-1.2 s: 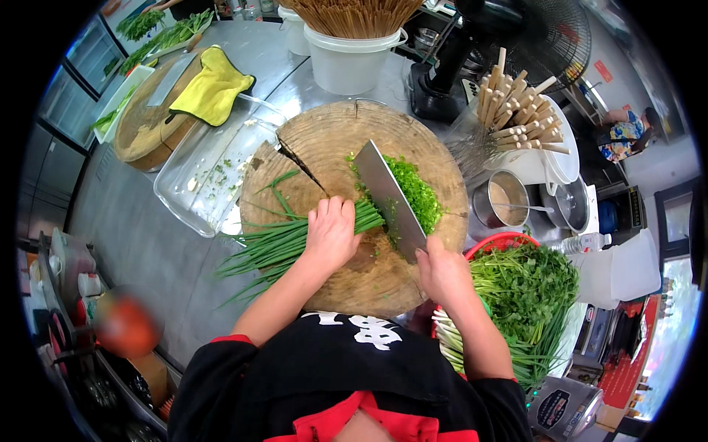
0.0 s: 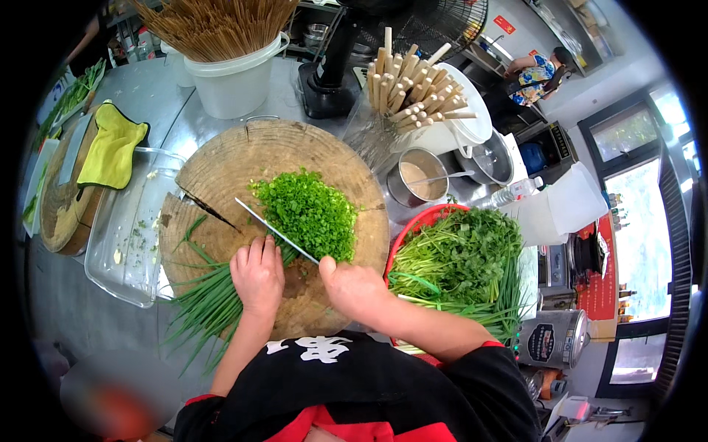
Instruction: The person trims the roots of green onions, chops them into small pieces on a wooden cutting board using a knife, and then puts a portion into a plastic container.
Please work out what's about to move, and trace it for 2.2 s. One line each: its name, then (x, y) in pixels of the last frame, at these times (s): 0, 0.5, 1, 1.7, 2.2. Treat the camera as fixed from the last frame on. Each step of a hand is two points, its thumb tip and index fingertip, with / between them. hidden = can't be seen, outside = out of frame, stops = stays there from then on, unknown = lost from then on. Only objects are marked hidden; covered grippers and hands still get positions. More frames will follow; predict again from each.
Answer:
steel cleaver: (279, 232) (300, 242) (285, 233) (279, 240) (300, 252)
left hand: (277, 250)/(269, 238) (277, 249)/(269, 238) (280, 250)/(271, 237) (278, 255)/(275, 256) (275, 253)/(271, 253)
right hand: (334, 280)/(336, 272) (353, 288)/(364, 283) (346, 275)/(345, 269) (342, 282)/(341, 277) (363, 296)/(364, 289)

